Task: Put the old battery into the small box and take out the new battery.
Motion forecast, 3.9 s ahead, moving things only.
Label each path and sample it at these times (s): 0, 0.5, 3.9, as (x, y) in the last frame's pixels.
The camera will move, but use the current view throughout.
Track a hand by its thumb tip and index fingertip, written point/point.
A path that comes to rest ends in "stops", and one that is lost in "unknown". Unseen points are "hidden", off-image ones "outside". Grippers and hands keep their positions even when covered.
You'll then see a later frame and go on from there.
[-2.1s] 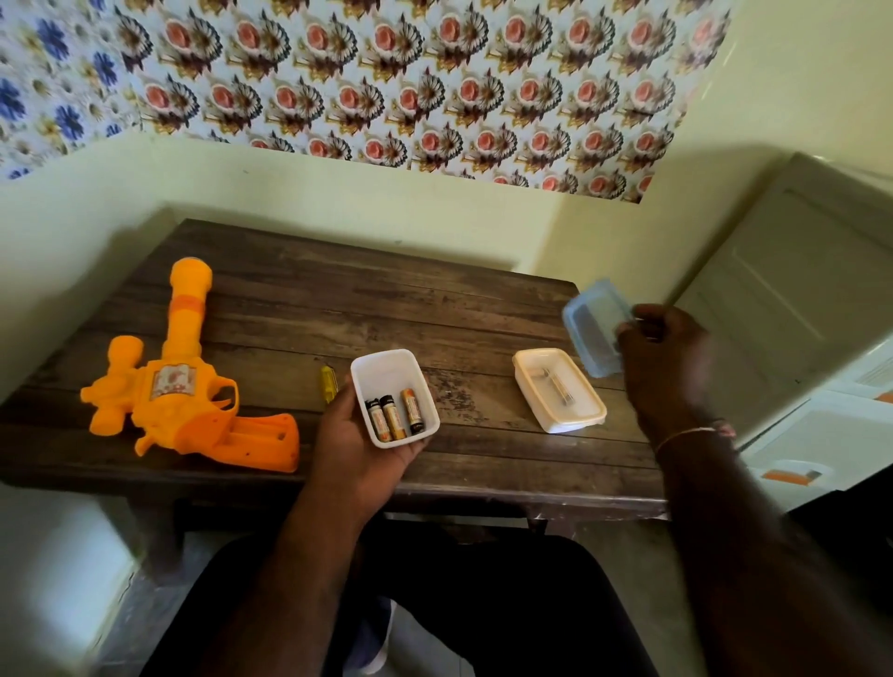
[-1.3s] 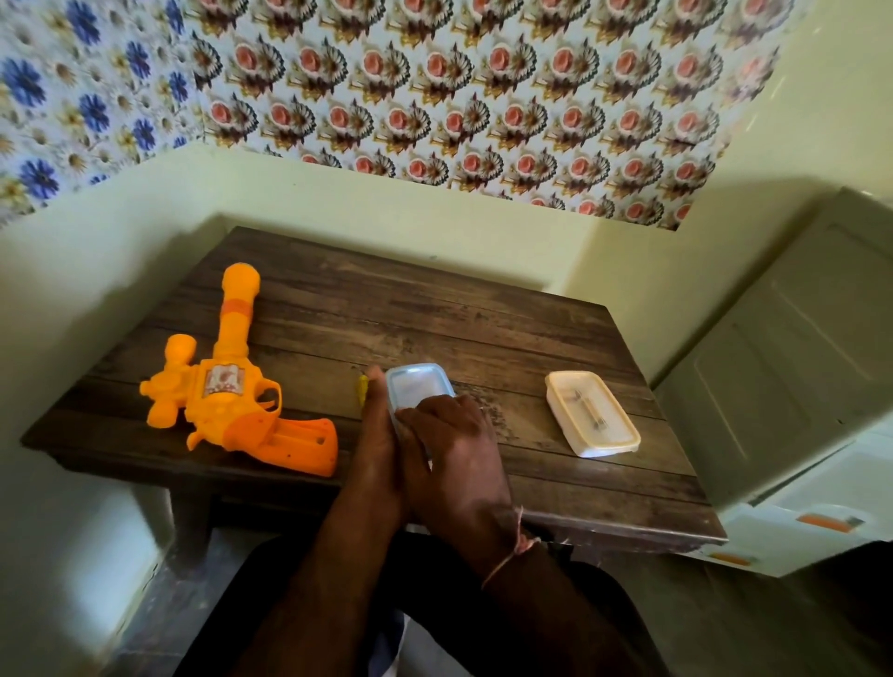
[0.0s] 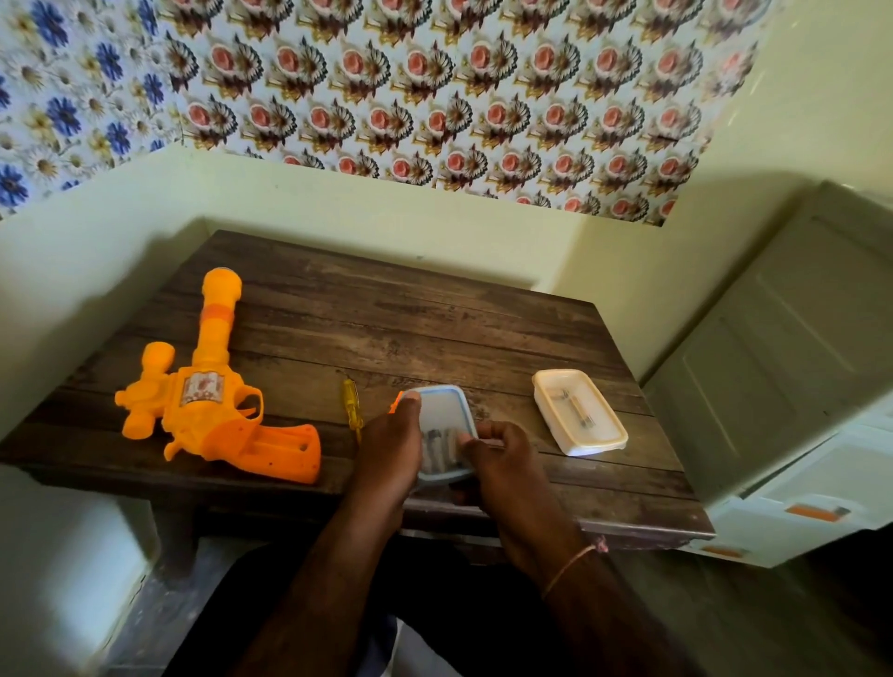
small white plastic box: (441, 440) (474, 359) hidden
blue plastic lid: (441, 431) (474, 347) hidden
larger white plastic box: (578, 416) (578, 416) (407, 421)
clear beige-rimmed lid: (580, 408) (580, 408) (440, 393)
left hand: (411, 385)/(435, 419) (413, 385)/(436, 401) (351, 372)/(392, 379)
right hand: (465, 431)/(465, 434) (483, 355)/(493, 357) (433, 313)/(446, 373)

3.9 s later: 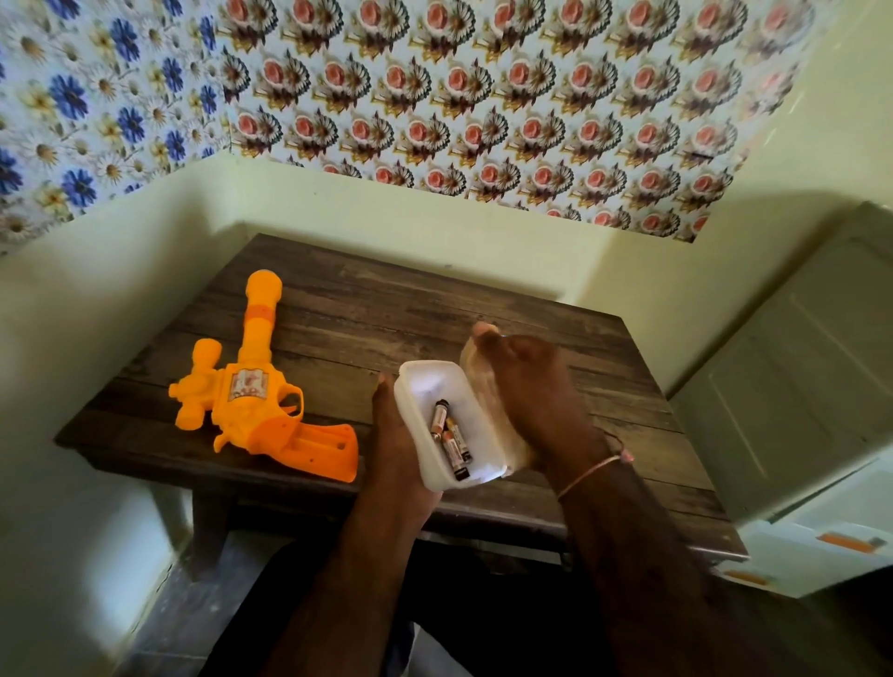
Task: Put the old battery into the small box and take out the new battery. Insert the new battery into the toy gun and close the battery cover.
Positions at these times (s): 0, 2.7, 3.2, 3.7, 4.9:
larger white plastic box: (448, 424) hidden hidden (467, 404) (600, 364)
clear beige-rimmed lid: (491, 398) (595, 429) stops
AA battery: (440, 419) hidden (462, 464) hidden hidden
right hand: (478, 320)/(488, 380) (424, 502)/(453, 482) (412, 479)/(442, 476) (491, 463)/(496, 457) (401, 426)/(414, 395)

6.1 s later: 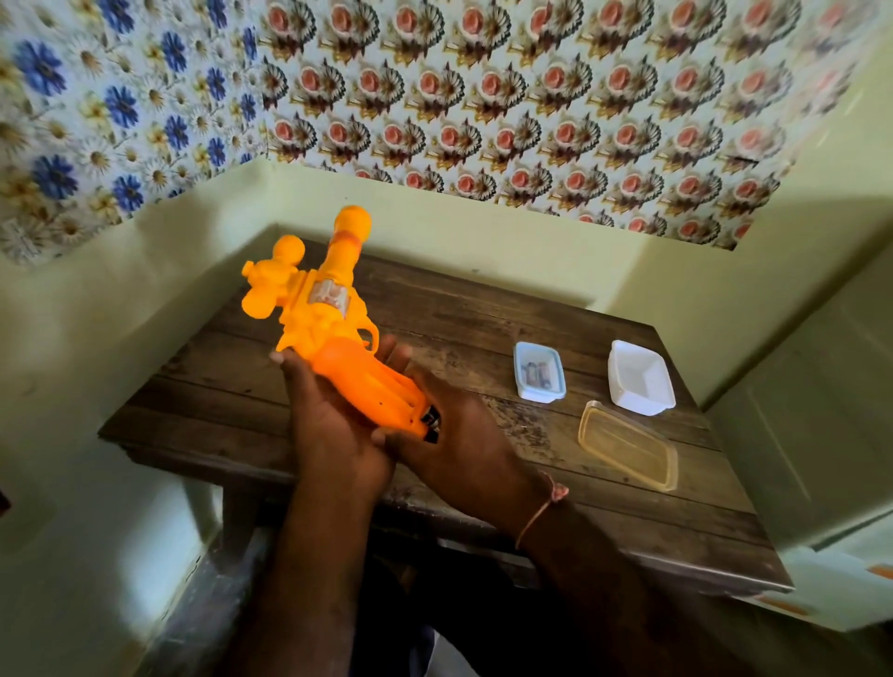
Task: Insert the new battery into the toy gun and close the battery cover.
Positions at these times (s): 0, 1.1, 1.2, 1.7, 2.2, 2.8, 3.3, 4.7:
orange toy gun: (332, 310) (327, 347) (327, 347) (344, 347) (371, 345) (380, 347) (374, 347) (384, 349)
AA battery: (431, 419) (500, 431) (500, 428) (478, 414) (452, 399) (428, 402) (445, 382) hidden
AA battery: hidden (509, 446) (507, 446) (490, 428) (471, 408) (442, 404) (482, 375) hidden
AA battery: hidden (492, 470) (492, 474) hidden hidden hidden (498, 388) hidden
left hand: (281, 351)/(362, 332) (359, 358)/(371, 354) (360, 358)/(371, 354) (371, 360)/(377, 353) (397, 367)/(427, 379) (399, 370)/(415, 358) (392, 365)/(406, 360) (401, 366)/(426, 373)
right hand: (372, 430)/(391, 366) (494, 427)/(488, 412) (492, 424)/(475, 415) (470, 403)/(477, 410) (429, 404)/(428, 408) (417, 412)/(415, 382) (451, 372)/(456, 364) (416, 432)/(399, 404)

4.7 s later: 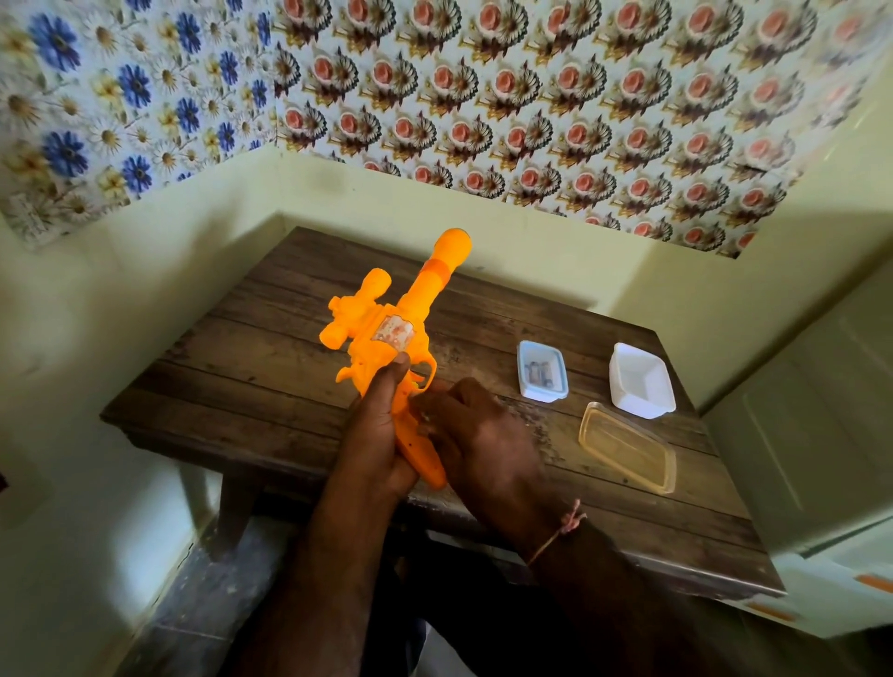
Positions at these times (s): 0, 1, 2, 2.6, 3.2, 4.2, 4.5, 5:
orange toy gun: (393, 341) (400, 344) (373, 341) (374, 341) (376, 342) (398, 344) (411, 344) (392, 345)
AA battery: hidden hidden (414, 421) (416, 421) (413, 413) (429, 419) stops
AA battery: hidden hidden (498, 408) (461, 413) (430, 433) (425, 433) stops
AA battery: hidden hidden (510, 470) hidden hidden hidden hidden (486, 391)
left hand: (409, 359)/(433, 367) (417, 360)/(435, 365) (385, 350)/(403, 353) (391, 353)/(417, 367) (388, 354)/(412, 364) (409, 360)/(437, 356) (420, 362)/(449, 355) (404, 355)/(426, 352)
right hand: (424, 425)/(406, 397) (436, 439)/(409, 410) (496, 408)/(485, 376) (453, 423)/(461, 394) (421, 435)/(432, 430) (442, 436)/(432, 414) (426, 400)/(445, 393) (484, 367)/(489, 358)

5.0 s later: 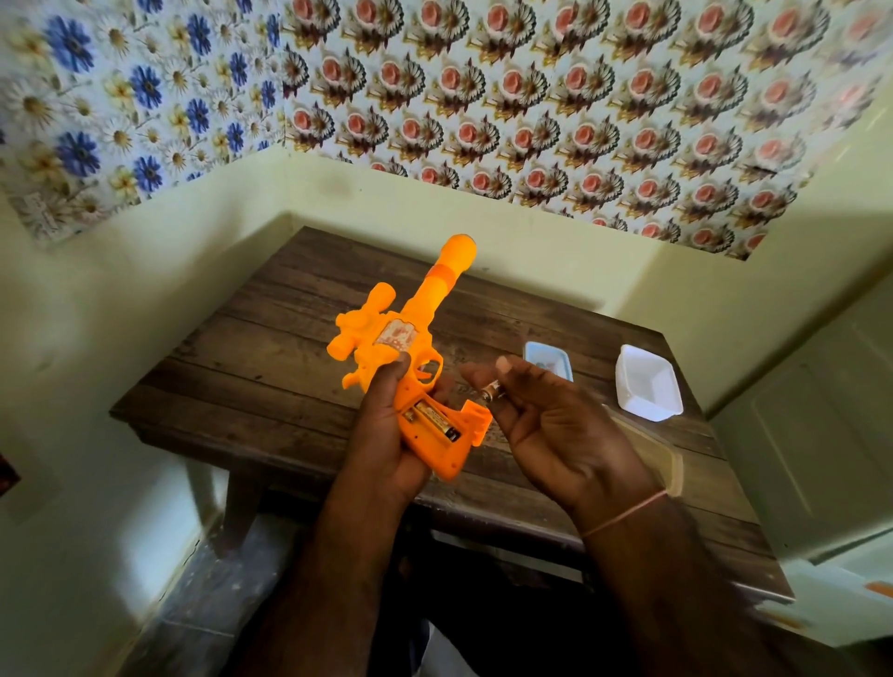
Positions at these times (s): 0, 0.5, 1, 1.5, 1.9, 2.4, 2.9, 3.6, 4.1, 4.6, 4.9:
orange toy gun: (398, 345) (398, 344) (398, 345) (392, 343) (393, 342) (400, 340) (368, 336) (360, 342) (357, 341) (370, 336) (368, 335)
orange battery cover: (476, 422) (476, 422) (476, 422) (476, 422) (476, 422) (476, 422) (476, 422) (459, 421) (481, 390) (442, 405) (417, 423)
AA battery: (437, 422) (438, 421) (425, 412) (426, 413) (426, 413) (432, 420) (408, 414) (402, 416) (412, 410) (415, 406) (416, 403)
AA battery: (430, 427) (431, 426) hidden hidden hidden (425, 425) (403, 421) (397, 422) (408, 416) hidden hidden
AA battery: (491, 391) (496, 410) (444, 421) (434, 436) (423, 427) (419, 430) (397, 425) (393, 427) (404, 421) (416, 420) hidden
left hand: (410, 355)/(432, 352) (411, 355)/(438, 362) (412, 358)/(437, 360) (404, 353)/(436, 368) (405, 354)/(436, 369) (415, 354)/(452, 381) (379, 344)/(409, 352) (371, 353)/(393, 350) (380, 349)/(401, 353) (400, 353)/(423, 361) (396, 351)/(423, 363)
right hand: (489, 367)/(495, 358) (482, 374)/(491, 379) (431, 427)/(432, 409) (435, 431)/(435, 416) (439, 440)/(435, 422) (432, 440)/(443, 415) (480, 400)/(481, 403) (453, 424)/(456, 403) (478, 407)/(492, 377) (440, 415)/(450, 402) (435, 438)/(439, 412)

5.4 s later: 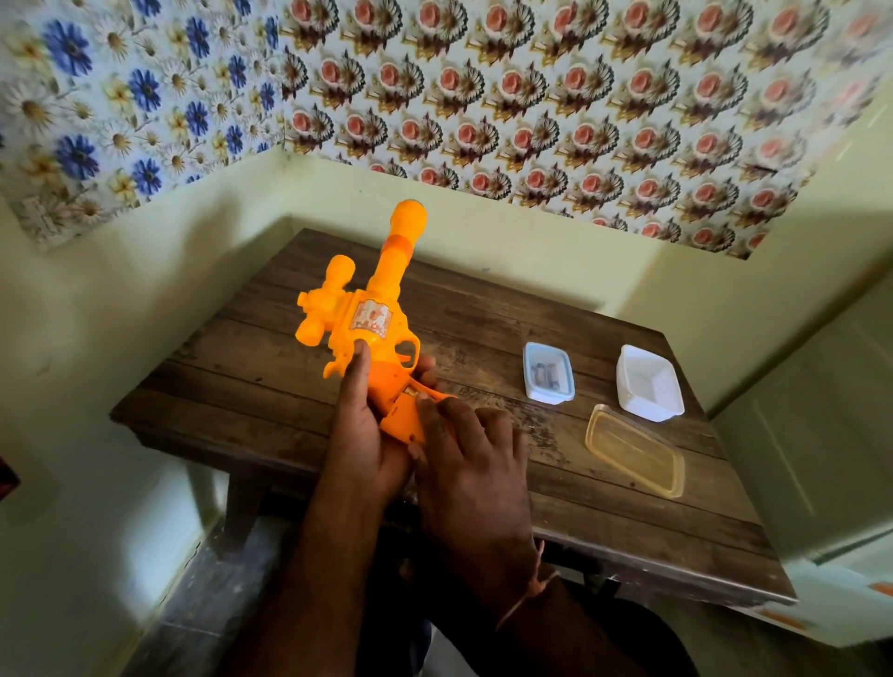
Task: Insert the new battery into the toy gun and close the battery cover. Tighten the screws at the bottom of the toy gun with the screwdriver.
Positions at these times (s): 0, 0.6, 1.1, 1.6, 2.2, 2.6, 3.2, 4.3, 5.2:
orange toy gun: (373, 328) (375, 327) (368, 331) (374, 329) (376, 333) (366, 330) (293, 342) (341, 338) (353, 337)
orange battery cover: (406, 419) (415, 405) (421, 409) (412, 417) (426, 413) (415, 409) (362, 412) (401, 417) (401, 417)
left hand: (369, 340)/(418, 346) (380, 346)/(418, 348) (372, 349)/(421, 353) (379, 341)/(413, 350) (381, 350)/(413, 349) (372, 348)/(410, 345) (331, 356)/(333, 350) (375, 357)/(379, 350) (393, 356)/(395, 358)
right hand: (414, 439)/(427, 397) (425, 424)/(439, 391) (424, 426)/(441, 388) (421, 436)/(430, 397) (427, 431)/(428, 396) (413, 430)/(420, 392) (503, 433)/(499, 424) (536, 420)/(527, 417) (426, 414)/(427, 417)

